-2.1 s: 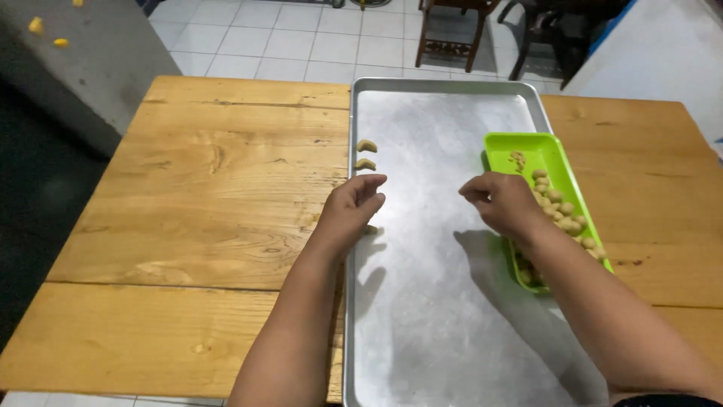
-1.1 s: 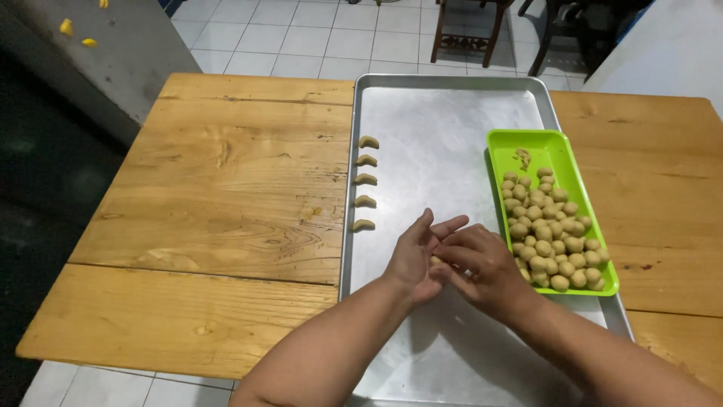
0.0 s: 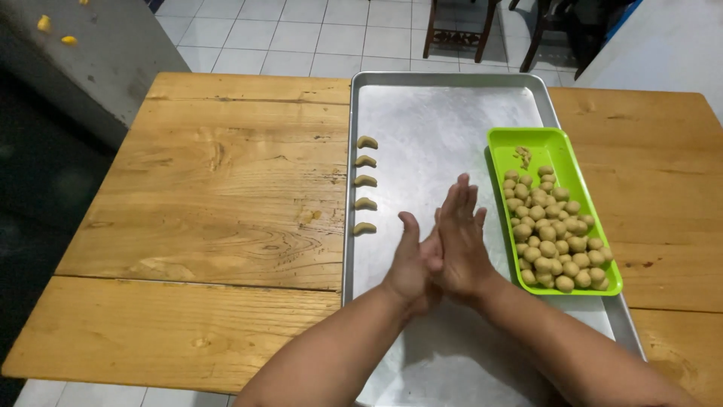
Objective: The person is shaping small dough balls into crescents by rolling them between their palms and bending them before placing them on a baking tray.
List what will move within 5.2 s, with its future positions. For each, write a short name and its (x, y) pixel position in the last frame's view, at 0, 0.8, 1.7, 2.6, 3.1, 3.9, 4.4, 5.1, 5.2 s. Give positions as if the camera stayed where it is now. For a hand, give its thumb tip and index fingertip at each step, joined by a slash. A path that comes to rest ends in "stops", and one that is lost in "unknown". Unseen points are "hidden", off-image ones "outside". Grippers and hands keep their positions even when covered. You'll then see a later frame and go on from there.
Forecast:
left hand: (381, 211)/(460, 202) (394, 281)/(454, 200) (390, 216)/(473, 198) (384, 212)/(481, 201) (392, 219)/(459, 218) (373, 208)/(469, 207) (387, 195)/(488, 199) (418, 231)/(458, 179) (394, 228)/(447, 197)
right hand: (422, 291)/(447, 199) (405, 319)/(438, 211) (426, 277)/(467, 186) (405, 337)/(432, 228) (431, 292)/(459, 196) (469, 259)/(458, 176) (421, 293)/(457, 196) (433, 269)/(455, 183) (419, 316)/(430, 214)

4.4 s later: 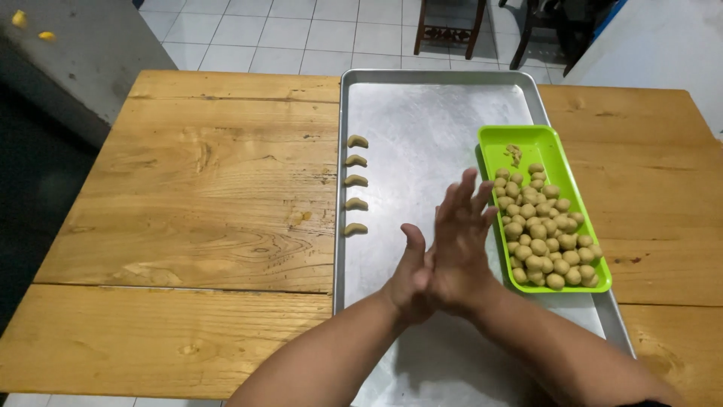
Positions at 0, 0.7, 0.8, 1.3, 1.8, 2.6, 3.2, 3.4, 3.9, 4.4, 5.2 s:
small tan dough piece: hidden hidden hidden hidden (420, 257) (422, 262) (430, 257) (423, 238) (411, 202) (380, 138) (379, 138)
left hand: (375, 194)/(477, 196) (406, 230)/(447, 176) (383, 227)/(437, 194) (375, 218)/(442, 193) (357, 207)/(423, 192) (370, 203)/(436, 191) (424, 206)/(431, 187) (440, 220)/(437, 195) (385, 181)/(390, 172) (420, 232)/(418, 224) (419, 240)/(414, 226)
right hand: (412, 292)/(446, 193) (424, 267)/(445, 180) (410, 315)/(420, 212) (411, 296)/(434, 198) (426, 263)/(434, 219) (439, 254)/(438, 180) (430, 260)/(424, 252) (439, 250)/(434, 256) (417, 202)/(418, 191) (389, 141)/(390, 132) (433, 146)/(432, 134)

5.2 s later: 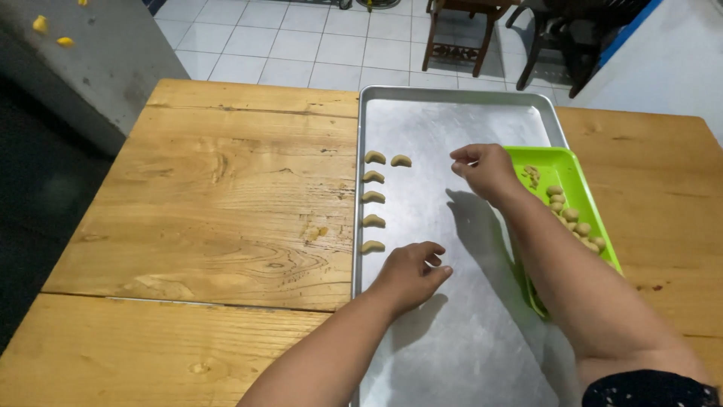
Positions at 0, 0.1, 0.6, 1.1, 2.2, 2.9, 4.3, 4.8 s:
left hand: (445, 269)/(439, 253) (446, 270)/(439, 253) (459, 266)/(452, 249) (474, 234)/(493, 247) (463, 242)/(466, 235) (405, 233)/(471, 232) (444, 271)/(493, 254) (418, 241)/(504, 233)
right hand: (456, 170)/(454, 158) (483, 176)/(481, 166) (539, 252)/(540, 226) (492, 294)/(483, 267) (513, 228)/(505, 225) (463, 317)/(441, 221) (422, 384)/(449, 260) (445, 301)/(482, 217)

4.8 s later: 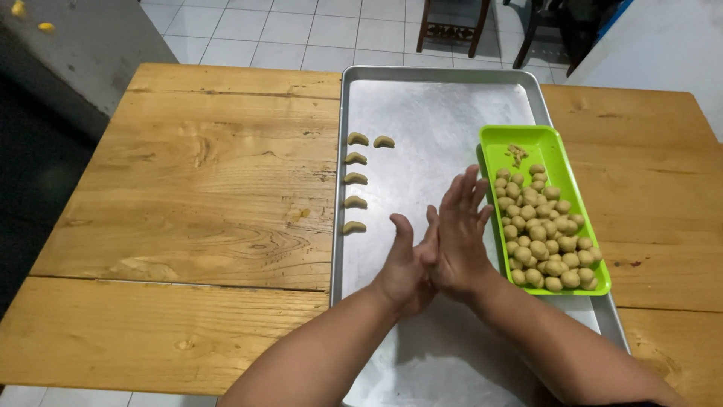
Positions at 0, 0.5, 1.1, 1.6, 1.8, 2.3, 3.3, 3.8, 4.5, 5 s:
left hand: (381, 208)/(470, 201) (381, 298)/(442, 191) (387, 219)/(462, 195) (394, 258)/(441, 210) (372, 216)/(441, 207) (376, 209)/(462, 209) (389, 215)/(446, 216) (370, 211)/(445, 202) (385, 212)/(436, 197) (374, 231)/(434, 183)
right hand: (414, 268)/(450, 187) (393, 317)/(428, 211) (417, 276)/(452, 195) (417, 280)/(452, 191) (407, 326)/(422, 226) (416, 252)/(450, 183) (388, 345)/(410, 229) (407, 311)/(434, 206) (398, 332)/(422, 214) (424, 264)/(448, 178)

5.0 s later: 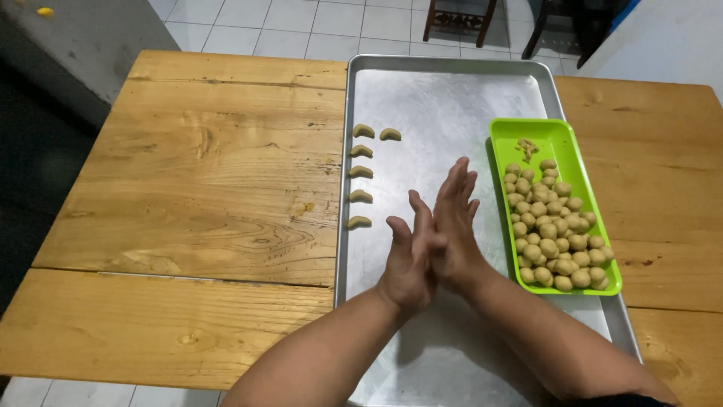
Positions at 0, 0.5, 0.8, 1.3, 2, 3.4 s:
small tan dough piece: hidden hidden hidden (426, 252) hidden (390, 146)
left hand: (381, 225)/(442, 177) (381, 205)/(445, 183) (380, 203)/(435, 178) (369, 199)/(447, 185) (443, 213)/(457, 189) (336, 158)/(334, 153)
right hand: (431, 259)/(456, 172) (428, 262)/(456, 175) (429, 249)/(457, 169) (443, 250)/(448, 168) (439, 248)/(433, 240) (408, 153)/(407, 139)

